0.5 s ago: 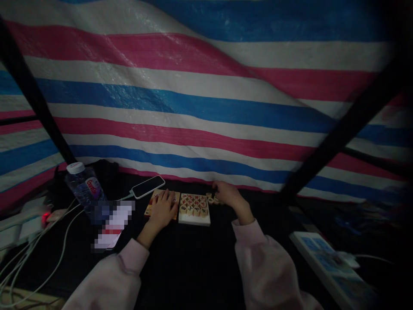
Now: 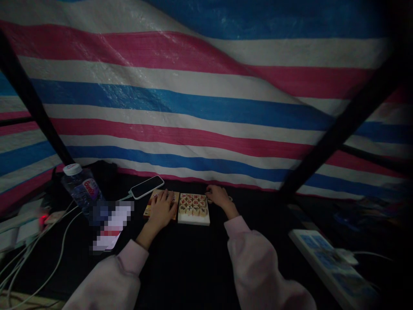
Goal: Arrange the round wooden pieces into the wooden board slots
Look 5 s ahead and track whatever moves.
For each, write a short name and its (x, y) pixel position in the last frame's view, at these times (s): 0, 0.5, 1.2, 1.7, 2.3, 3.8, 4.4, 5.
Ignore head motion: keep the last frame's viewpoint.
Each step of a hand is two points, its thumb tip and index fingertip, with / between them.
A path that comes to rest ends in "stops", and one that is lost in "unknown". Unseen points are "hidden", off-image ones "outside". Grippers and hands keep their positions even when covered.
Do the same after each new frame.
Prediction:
round wooden chess pieces: (209, 195) (211, 193) (209, 197) (209, 197) (198, 197) (183, 211) (183, 212) (183, 215)
right hand: (208, 193)/(206, 191) (211, 191)/(208, 186) (211, 199)/(207, 197) (211, 197)/(209, 196) (199, 200)/(194, 196) (186, 216)/(183, 214) (186, 214)/(182, 210) (189, 215)/(178, 214)

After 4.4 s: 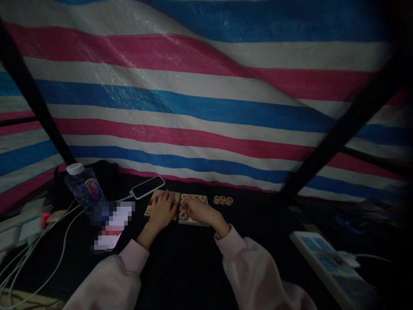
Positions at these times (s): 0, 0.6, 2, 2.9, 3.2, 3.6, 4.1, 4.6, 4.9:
round wooden chess pieces: (217, 200) (217, 200) (216, 199) (215, 200) (215, 200) (214, 200) (189, 207) (189, 213) (190, 214)
right hand: (187, 215)/(183, 211) (190, 215)/(179, 215) (218, 202)/(214, 197) (217, 200)/(213, 195) (217, 201)/(213, 198) (216, 200)/(212, 197) (193, 217)/(189, 212) stops

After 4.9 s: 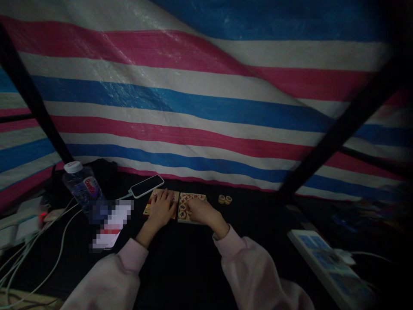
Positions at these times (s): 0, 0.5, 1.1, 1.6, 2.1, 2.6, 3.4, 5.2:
round wooden chess pieces: (222, 199) (222, 199) (222, 199) (221, 199) (208, 198) (196, 211) (196, 213) (197, 216)
right hand: (192, 214)/(187, 212) (192, 212)/(187, 208) (197, 208)/(193, 207) (225, 201)/(221, 197) (211, 202)/(207, 196) (198, 217)/(194, 211) (199, 221)/(194, 213) (226, 203)/(225, 196)

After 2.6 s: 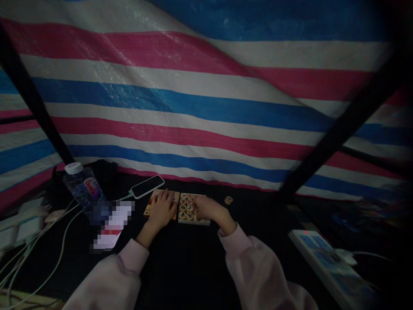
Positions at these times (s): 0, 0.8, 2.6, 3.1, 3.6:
round wooden chess pieces: (228, 201) (228, 201) (227, 199) (208, 204) (203, 213)
right hand: (199, 218)/(194, 211) (199, 221)/(195, 214) (226, 204)/(226, 196) (211, 212)/(207, 208) (205, 221)/(199, 210)

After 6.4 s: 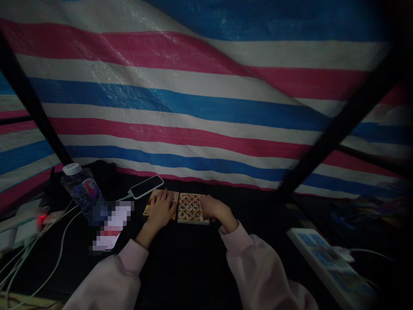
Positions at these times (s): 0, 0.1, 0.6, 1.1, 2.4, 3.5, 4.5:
right hand: (204, 219)/(197, 208) (206, 219)/(200, 211) (201, 216)/(197, 208) (207, 221)/(199, 211) (209, 223)/(200, 216) (209, 208)/(207, 208) (208, 206)/(205, 207)

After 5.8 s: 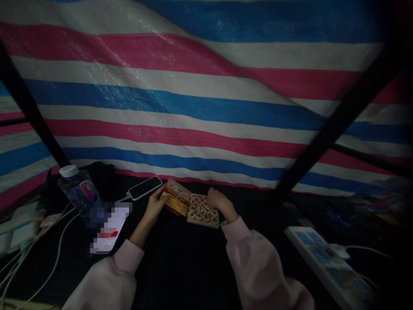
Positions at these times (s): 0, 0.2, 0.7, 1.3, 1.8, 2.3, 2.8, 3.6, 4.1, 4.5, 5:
yellow printed box lid: (176, 198) (171, 191) (190, 208) stops
square box tray of round pieces: (203, 211) (201, 211) (191, 217) hidden hidden hidden hidden hidden hidden hidden hidden
left hand: (171, 194)/(168, 185) (161, 188)/(158, 181) (179, 201)/(177, 196) (179, 204)/(177, 199) (179, 203)/(179, 196) (176, 202)/(179, 196) (189, 233)/(187, 200) (187, 206)/(184, 200) (174, 199)/(164, 185) (186, 208)/(173, 192) (191, 226)/(180, 191)
right hand: (209, 199)/(210, 196) (207, 200)/(207, 195) (193, 192)/(198, 193) (199, 201)/(196, 199) (203, 202)/(203, 202) (204, 203)/(203, 205) (204, 203)/(203, 204) (204, 203)/(203, 204) (205, 203)/(203, 203) (203, 203)/(199, 204) (199, 206)/(198, 200)

